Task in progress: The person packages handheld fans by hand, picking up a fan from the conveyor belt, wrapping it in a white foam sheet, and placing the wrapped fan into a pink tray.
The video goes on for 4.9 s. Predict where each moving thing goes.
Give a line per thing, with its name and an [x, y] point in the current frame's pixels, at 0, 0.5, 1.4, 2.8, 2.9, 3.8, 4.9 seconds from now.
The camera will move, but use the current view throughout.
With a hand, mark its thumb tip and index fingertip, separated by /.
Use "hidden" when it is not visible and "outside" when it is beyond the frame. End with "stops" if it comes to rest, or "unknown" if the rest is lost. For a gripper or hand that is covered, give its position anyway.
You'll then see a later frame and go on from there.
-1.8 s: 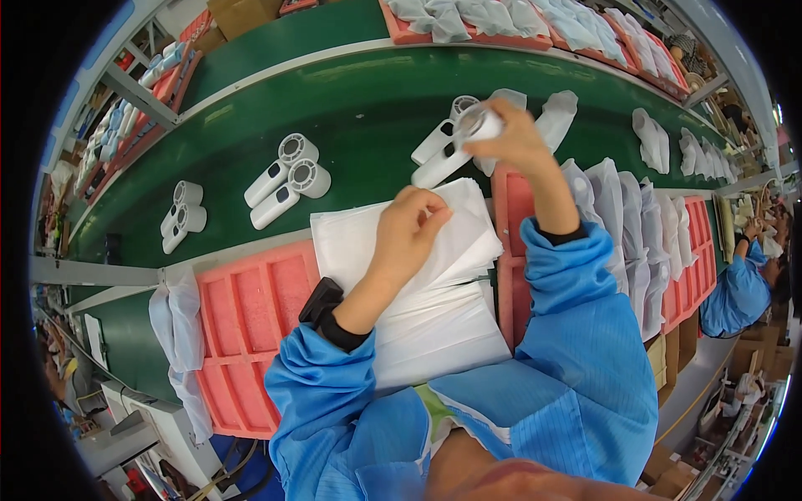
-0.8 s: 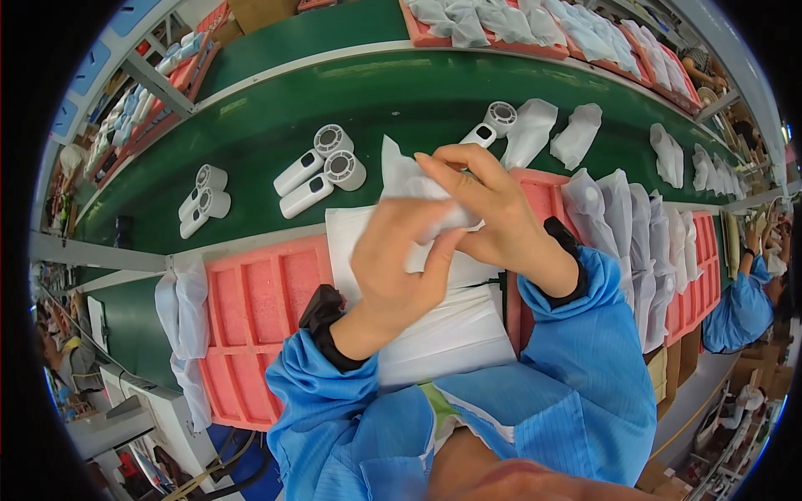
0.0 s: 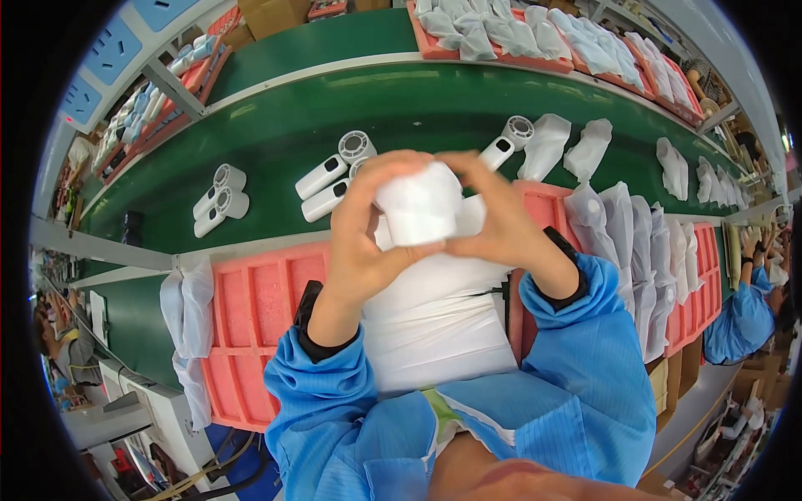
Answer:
white handheld fan: [424, 204] [412, 163] [444, 129] [425, 132] stops
white handheld fan: [508, 140] [508, 140] [508, 140] [536, 171] [503, 191] [414, 200] [393, 179]
white foam sleeve: [424, 204] [412, 163] [444, 129] [425, 132] stops
white foam sleeve: hidden [422, 249] [422, 249] [421, 231] [416, 230] [399, 188] [397, 179]
left hand: [437, 236]/[418, 170] [402, 200]/[368, 173] [475, 235]/[464, 213] [428, 210]/[424, 209] [424, 210]/[421, 210] [439, 245]/[447, 230] [411, 212]/[372, 172]
right hand: [445, 226]/[450, 169] [455, 204]/[461, 162] [453, 161]/[466, 146] [551, 196]/[563, 134] [546, 224]/[554, 153] [433, 231]/[426, 161] [439, 204]/[442, 169]

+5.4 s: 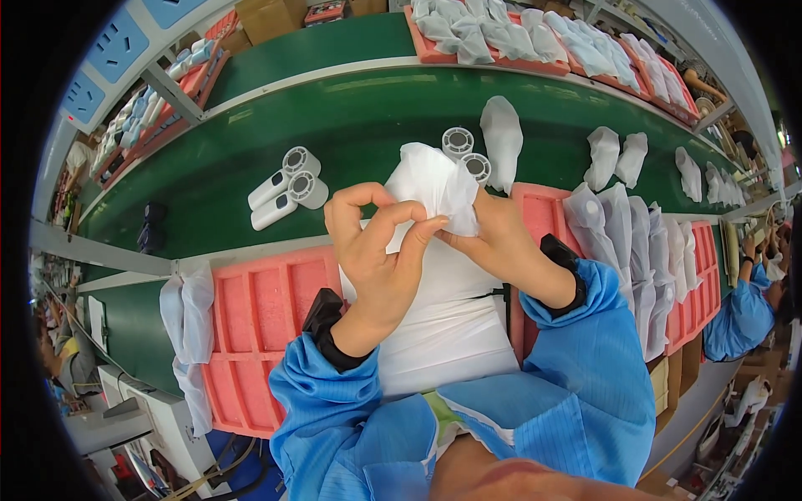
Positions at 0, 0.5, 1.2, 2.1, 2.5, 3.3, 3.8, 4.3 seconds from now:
white handheld fan: [437, 190] [435, 176] [510, 138] stops
white handheld fan: [472, 168] [472, 168] [468, 180] [520, 180] [431, 209] [442, 189] [399, 200] [422, 191]
white foam sleeve: [435, 188] [430, 174] [510, 138] stops
white foam sleeve: hidden [422, 255] [422, 255] [447, 230] [396, 183] [429, 184] [402, 200] [420, 193]
left hand: [437, 220]/[419, 216] [397, 181]/[382, 177] [481, 247]/[467, 233] [442, 212]/[437, 208] [397, 194]/[400, 189] [443, 242]/[453, 213] [427, 222]/[408, 170] [441, 223]/[413, 202]
right hand: [436, 230]/[453, 198] [451, 220]/[459, 180] [502, 177]/[500, 147] [544, 203]/[549, 137] [441, 236]/[434, 174] [440, 214]/[447, 158] [431, 247]/[444, 182] [440, 215]/[452, 183]

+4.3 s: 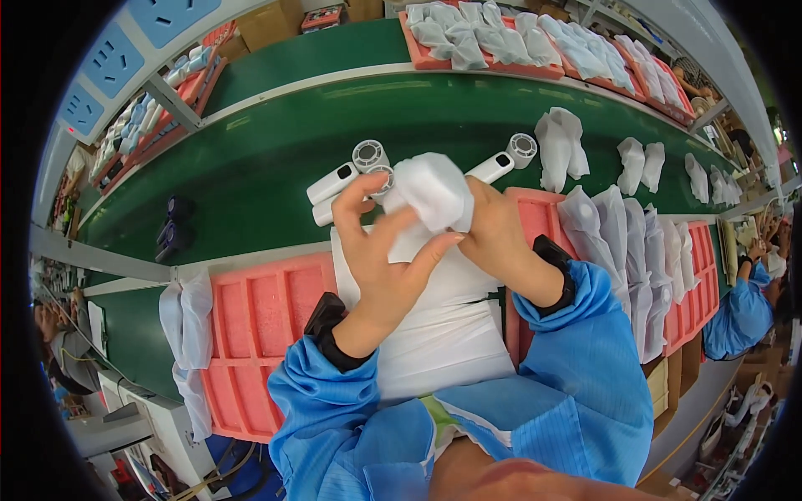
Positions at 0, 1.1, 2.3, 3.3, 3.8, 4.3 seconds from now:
white handheld fan: [432, 194] [452, 145] stops
white handheld fan: [506, 159] [531, 159] [469, 204] [451, 213] [433, 226] [423, 186]
white foam sleeve: [430, 197] [452, 145] stops
white foam sleeve: hidden [405, 249] [423, 207] [450, 213] [434, 226] [418, 187]
left hand: [453, 225]/[426, 205] [484, 249]/[475, 237] [405, 193]/[406, 188] [449, 229]/[440, 166] [450, 257]/[435, 192] [434, 221]/[413, 210]
right hand: [448, 219]/[460, 187] [539, 152]/[547, 143] [469, 238]/[468, 166] [438, 237]/[464, 183] [452, 237]/[449, 181] [442, 219]/[456, 190]

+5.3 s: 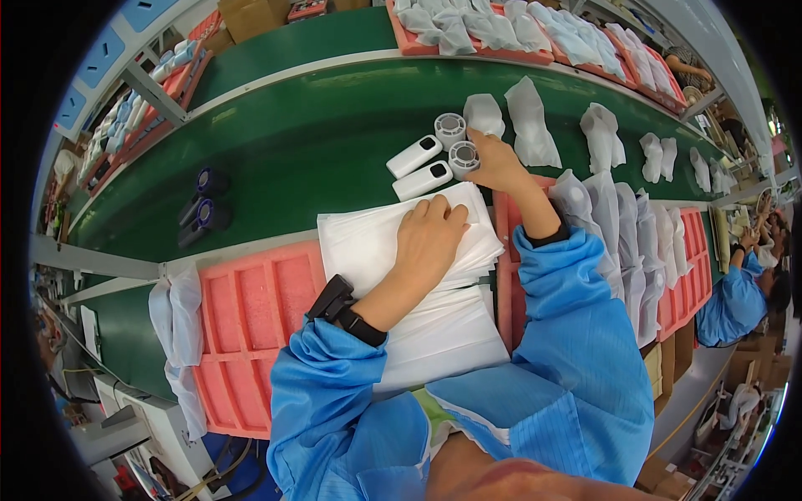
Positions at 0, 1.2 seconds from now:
white handheld fan: [440, 172] [422, 191]
white foam sleeve: [382, 238] [392, 179]
left hand: [466, 230]/[455, 220] [415, 210]/[416, 197]
right hand: [470, 175]/[467, 136] [426, 227]/[413, 156]

